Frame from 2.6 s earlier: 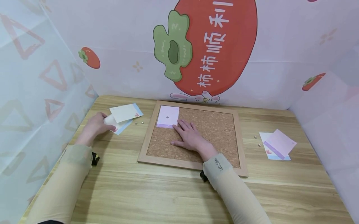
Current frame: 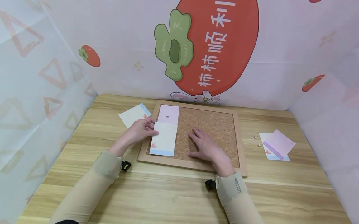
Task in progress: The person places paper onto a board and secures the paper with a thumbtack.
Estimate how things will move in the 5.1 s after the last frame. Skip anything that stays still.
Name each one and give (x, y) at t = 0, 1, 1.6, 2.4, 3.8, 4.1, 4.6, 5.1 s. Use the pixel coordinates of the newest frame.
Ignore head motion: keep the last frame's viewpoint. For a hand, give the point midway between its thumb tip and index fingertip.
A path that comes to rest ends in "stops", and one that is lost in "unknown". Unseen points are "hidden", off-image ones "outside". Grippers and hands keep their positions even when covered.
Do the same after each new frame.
left hand: (154, 129) (156, 130) (157, 131) (156, 131) (145, 125) (138, 122) (134, 122) (133, 124)

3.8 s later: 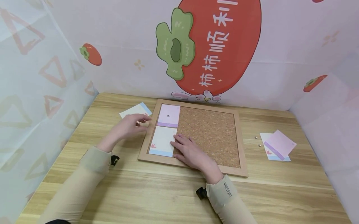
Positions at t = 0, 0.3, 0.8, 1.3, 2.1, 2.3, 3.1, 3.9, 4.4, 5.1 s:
small gold thumbtack: (138, 123) (138, 123) (138, 123) (137, 122) (138, 122) (139, 122) (142, 121) (146, 122) (150, 125) (155, 128)
left hand: (146, 125) (139, 122) (135, 122) (134, 123) (134, 123) (134, 123) (138, 121) (141, 123) (146, 125) (152, 128)

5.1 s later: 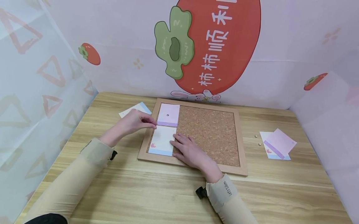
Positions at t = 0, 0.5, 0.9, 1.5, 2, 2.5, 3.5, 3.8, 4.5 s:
small gold thumbtack: (156, 128) (158, 130) (160, 132) (164, 133) (167, 133) stops
left hand: (153, 128) (154, 130) (156, 133) (160, 133) (163, 133) (165, 134) stops

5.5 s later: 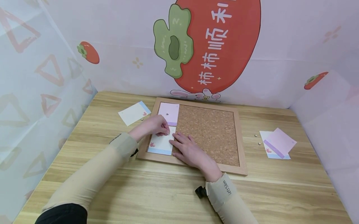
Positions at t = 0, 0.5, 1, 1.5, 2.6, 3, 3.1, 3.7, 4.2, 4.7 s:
left hand: (165, 134) (165, 134) (164, 133) (165, 133) (165, 134) (164, 135) (164, 136) (162, 137) (152, 124) (130, 113)

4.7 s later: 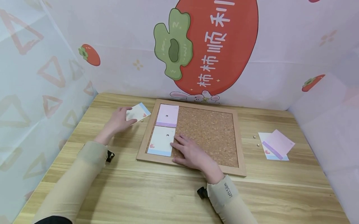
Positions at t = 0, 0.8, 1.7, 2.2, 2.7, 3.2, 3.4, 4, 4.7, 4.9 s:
white note paper with blue edge: (136, 114) (135, 114) (135, 114) (135, 115) (138, 102) (153, 103) (160, 104) (179, 119) (187, 119) (188, 119)
left hand: (130, 114) (122, 117) (122, 118) (120, 114) (125, 104) (139, 101) (146, 104) (168, 109) (179, 109) (180, 109)
right hand: (169, 152) (170, 153) (209, 152) (226, 153) stops

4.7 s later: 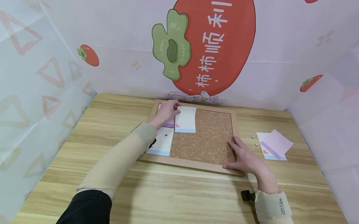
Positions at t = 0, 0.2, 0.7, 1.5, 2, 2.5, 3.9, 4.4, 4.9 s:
left hand: (178, 109) (179, 109) (180, 110) (181, 115) (181, 115) (181, 118) unknown

